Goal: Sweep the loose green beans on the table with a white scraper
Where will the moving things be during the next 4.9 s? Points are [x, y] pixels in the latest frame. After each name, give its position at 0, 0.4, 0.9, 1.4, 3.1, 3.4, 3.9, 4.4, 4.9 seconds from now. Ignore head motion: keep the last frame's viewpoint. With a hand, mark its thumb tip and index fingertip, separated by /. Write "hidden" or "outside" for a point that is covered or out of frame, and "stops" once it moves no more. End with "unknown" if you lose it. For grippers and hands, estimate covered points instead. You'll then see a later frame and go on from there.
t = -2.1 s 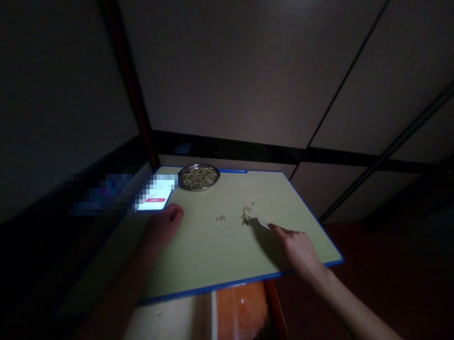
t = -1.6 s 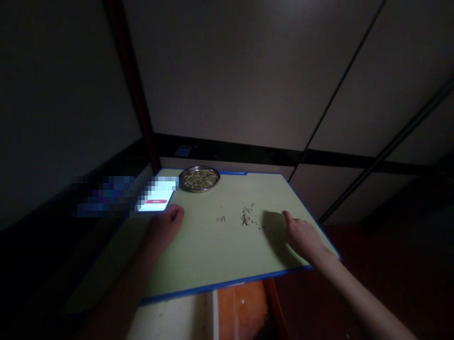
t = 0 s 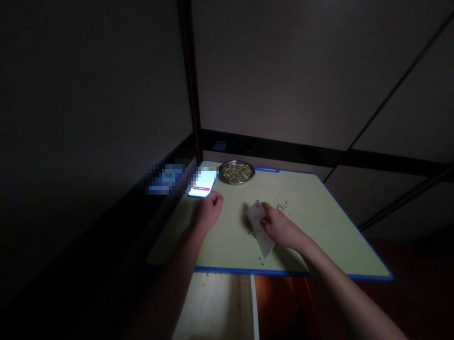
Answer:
white plastic scraper: [260, 228] [273, 228] [262, 230] [248, 229] [239, 217] [238, 217] [238, 227] [232, 229] [233, 224]
loose green beans: [253, 231] [247, 227] [246, 234] [240, 241] [232, 246] [232, 246] [231, 249] stops
left hand: [220, 198]/[221, 202] [220, 199]/[222, 203] [219, 198]/[220, 201] [219, 198]/[220, 202] [224, 200]/[226, 197] [224, 213]/[223, 210] [230, 215]/[232, 210] [226, 219]/[225, 215] [226, 215]/[225, 210]
right hand: [262, 222]/[258, 212] [280, 221]/[270, 209] [264, 223]/[258, 219] [250, 225]/[242, 216] [241, 210]/[237, 206] [246, 215]/[243, 211] [245, 223]/[244, 214] [288, 230]/[285, 225] [286, 232]/[282, 229]

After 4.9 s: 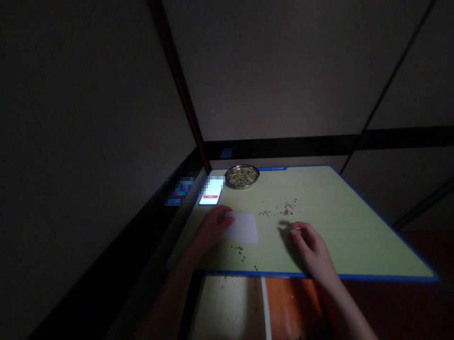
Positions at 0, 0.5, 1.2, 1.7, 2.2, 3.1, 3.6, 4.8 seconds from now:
white plastic scraper: [240, 228] [239, 233] [241, 231] [226, 230] [210, 228] [230, 244] [263, 237] [283, 221]
loose green beans: [240, 252] [240, 252] [240, 252] [240, 255] [240, 258] [246, 254] [277, 245] [283, 209]
right hand: [293, 232]/[291, 228] [293, 233]/[290, 229] [294, 233]/[291, 230] [294, 233]/[291, 232] [294, 233]/[292, 232] [295, 233]/[292, 232] [321, 229]/[316, 229] [291, 218]/[294, 216]

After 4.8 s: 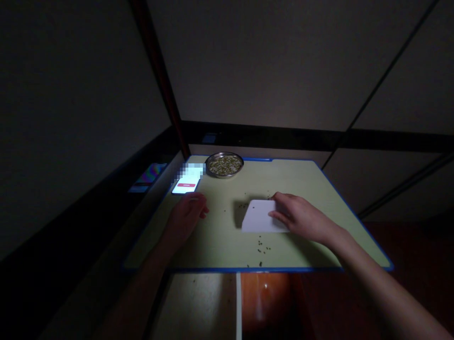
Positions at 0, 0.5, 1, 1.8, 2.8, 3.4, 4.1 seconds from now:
white plastic scraper: [265, 216] [263, 224] [267, 239] [273, 246] [308, 201] [274, 193] [266, 202]
loose green beans: [262, 246] [262, 246] [262, 246] [262, 246] [262, 246] [262, 246] [247, 205]
right hand: [272, 214]/[276, 212] [270, 221]/[270, 220] [273, 233]/[262, 225] [278, 240]/[271, 236] [316, 194]/[314, 191] [278, 185]/[277, 183] [275, 189]/[275, 194]

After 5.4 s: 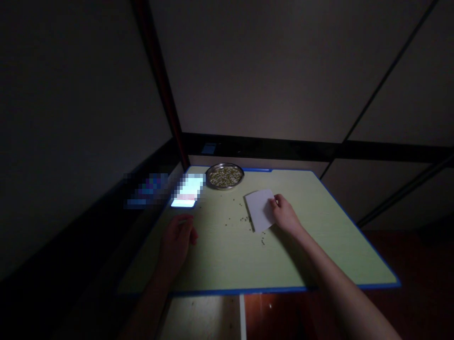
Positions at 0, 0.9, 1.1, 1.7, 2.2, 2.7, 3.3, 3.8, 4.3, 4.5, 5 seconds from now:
white plastic scraper: [261, 210] [224, 208] [235, 208] [271, 216] [291, 221] [258, 216] [283, 218] [274, 222] [293, 222] [310, 213] [304, 211]
loose green beans: [249, 222] [255, 223] [255, 223] [255, 223] [255, 223] [264, 240] [260, 221] [254, 219] [266, 218] stops
right hand: [271, 200]/[269, 202] [231, 205]/[234, 204] [243, 205]/[244, 205] [279, 211]/[281, 215] [298, 215]/[301, 220] [266, 210]/[268, 214] [290, 212]/[294, 219] [280, 216]/[283, 222] [300, 217]/[303, 224] [318, 208]/[318, 215] [320, 220]/[307, 213]

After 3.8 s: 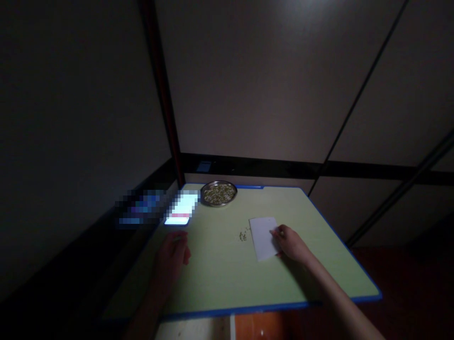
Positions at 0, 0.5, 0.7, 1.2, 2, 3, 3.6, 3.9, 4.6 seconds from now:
white plastic scraper: [265, 238] [284, 238] [298, 228] [293, 226] [297, 258] [298, 261] [301, 270] [296, 259] [296, 267]
loose green beans: [246, 235] [258, 235] [259, 234] [259, 234] [263, 237] [259, 234] stops
right hand: [271, 232]/[274, 238] [289, 232]/[293, 240] [304, 223]/[305, 229] [307, 234]/[295, 228] [316, 274]/[295, 260] [319, 278]/[297, 263] [320, 284]/[301, 280] [315, 272]/[296, 261] [314, 281]/[296, 275]

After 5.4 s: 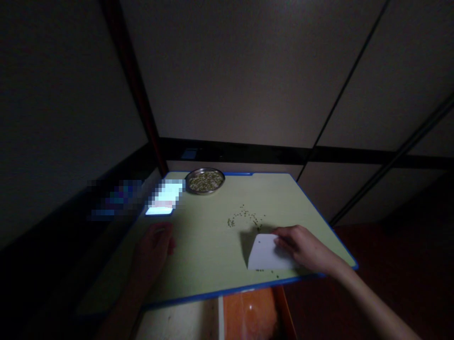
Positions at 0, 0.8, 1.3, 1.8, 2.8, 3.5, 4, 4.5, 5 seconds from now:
white plastic scraper: [270, 252] [267, 260] [292, 212] [275, 219] [272, 234] [270, 239] [265, 236] [268, 239] [268, 244]
loose green beans: [247, 219] [247, 219] [247, 219] [247, 219] [243, 227] [242, 231] [240, 232] [241, 235] [241, 236]
right hand: [280, 243]/[276, 249] [271, 247]/[265, 252] [297, 201]/[294, 203] [278, 204]/[282, 210] [274, 218]/[278, 224] [272, 223]/[277, 229] [264, 220]/[269, 227] [268, 224]/[273, 230] [272, 228]/[277, 235]

